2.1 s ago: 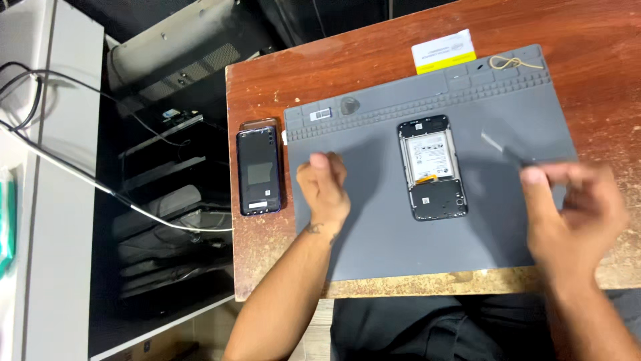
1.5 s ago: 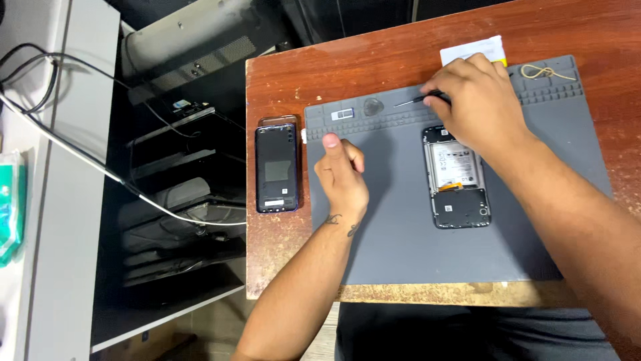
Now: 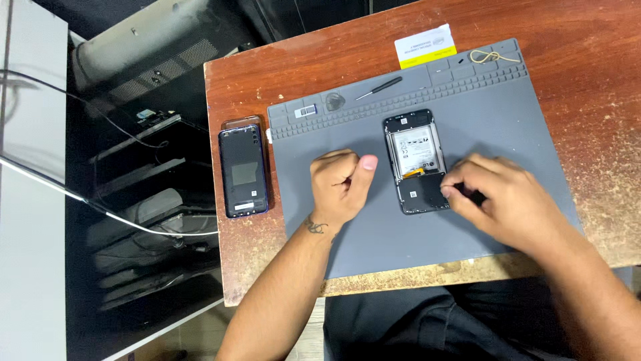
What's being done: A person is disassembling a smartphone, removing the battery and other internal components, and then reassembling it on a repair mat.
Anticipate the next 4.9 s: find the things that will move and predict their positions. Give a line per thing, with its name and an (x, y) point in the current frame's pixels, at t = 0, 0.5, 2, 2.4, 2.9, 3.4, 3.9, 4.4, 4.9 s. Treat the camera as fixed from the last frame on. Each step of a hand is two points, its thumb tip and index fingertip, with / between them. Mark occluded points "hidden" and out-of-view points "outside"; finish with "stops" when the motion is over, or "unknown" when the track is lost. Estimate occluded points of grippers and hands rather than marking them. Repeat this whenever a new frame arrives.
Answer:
small black precision screwdriver: (380, 88) (380, 88) (380, 88) (380, 88) (380, 88) (380, 88) (378, 91) (452, 126) (457, 150)
left hand: (370, 157)/(341, 184) (421, 178)/(429, 177) (413, 174)/(415, 178) (414, 180)/(415, 190) (418, 177)/(421, 177) (360, 130)/(341, 168) (366, 131)/(361, 114) (408, 176)/(424, 177) (408, 165)/(406, 163)
right hand: (446, 192)/(449, 188) (433, 179)/(436, 181) (473, 157)/(477, 138) (470, 158)/(475, 140) (469, 159)/(471, 143) (461, 151)/(457, 144) (396, 87)/(399, 84) (469, 129)/(475, 117) (445, 160)/(453, 140)

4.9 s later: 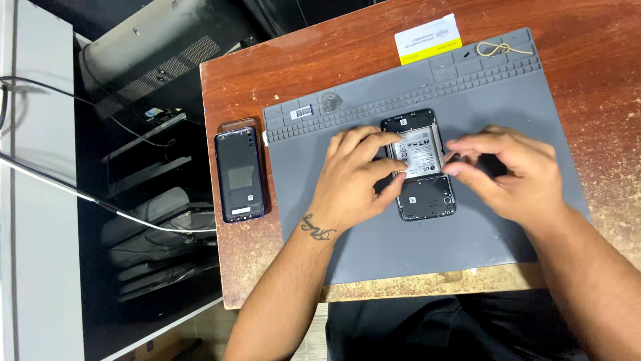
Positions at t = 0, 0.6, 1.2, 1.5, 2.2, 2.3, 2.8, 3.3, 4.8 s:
left hand: (404, 172)/(402, 169) (409, 168)/(416, 156) (415, 172)/(421, 167) (417, 176)/(422, 170) (421, 179)/(427, 176) (418, 179)/(429, 174) (424, 181)/(424, 174) (427, 180)/(419, 173) (426, 178)/(429, 176)
right hand: (443, 167)/(452, 146) (425, 176)/(433, 167) (425, 177)/(431, 168) (427, 178)/(429, 169) (432, 173)/(436, 173) (430, 176)/(430, 172) (434, 175)/(429, 172) (426, 177)/(430, 171) (428, 174)/(435, 171)

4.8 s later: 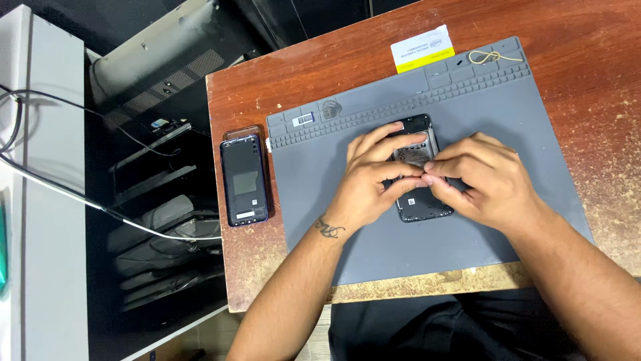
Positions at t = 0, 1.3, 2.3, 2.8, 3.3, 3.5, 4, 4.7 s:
opened smartphone with exposed battery: (418, 167) (418, 167) (418, 167) (417, 170) (409, 178) (398, 183) (397, 188) (390, 189)
left hand: (424, 180)/(426, 177) (322, 144)/(324, 121) (362, 172)/(366, 173) (393, 212)/(439, 178) (407, 219)/(437, 166) (428, 216)/(410, 166) (388, 162)/(386, 155) (383, 159)/(381, 161)
right hand: (425, 176)/(432, 172) (391, 92)/(391, 85) (386, 122)/(391, 118) (522, 249)/(519, 235) (512, 240)/(512, 233) (511, 239)/(509, 232) (441, 166)/(441, 164) (454, 176)/(432, 163)

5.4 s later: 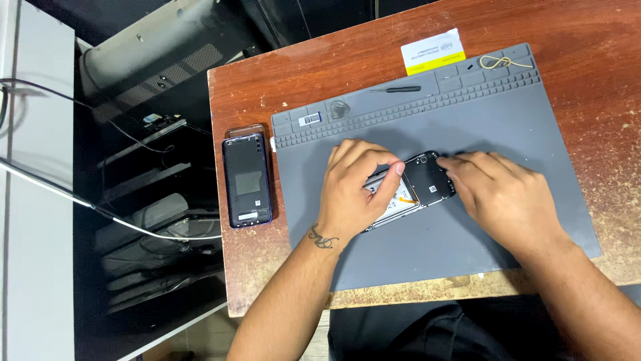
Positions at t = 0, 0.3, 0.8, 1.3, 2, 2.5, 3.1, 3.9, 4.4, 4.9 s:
left hand: (399, 164)/(397, 168) (399, 163)/(397, 167) (398, 163)/(394, 167) (397, 163)/(395, 166) (394, 161)/(392, 165) (309, 157)/(289, 139) (310, 153)/(292, 134) (326, 156)/(325, 134) stops
right hand: (451, 169)/(442, 160) (450, 170)/(447, 161) (443, 168)/(445, 166) (443, 168)/(441, 166) (445, 163)/(442, 160) (380, 123)/(377, 119) (368, 122)/(378, 123) (442, 170)/(443, 170) (438, 172)/(440, 169) (436, 174)/(438, 174)

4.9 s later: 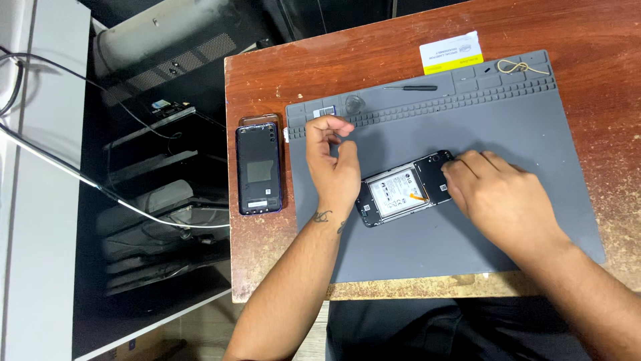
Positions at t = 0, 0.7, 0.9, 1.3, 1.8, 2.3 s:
small black precision screwdriver: (413, 88) (413, 88) (413, 88) (413, 88) (466, 96) (503, 144)
left hand: (342, 149)/(343, 128) (344, 149)/(345, 130) (345, 151)/(347, 131) (355, 152)/(361, 135) (362, 150)/(369, 137) (463, 163)/(459, 157)
right hand: (449, 174)/(451, 174) (455, 181)/(457, 165) (455, 184)/(451, 167) (437, 96)/(439, 69) (454, 107)/(457, 96) (465, 150)/(473, 137)

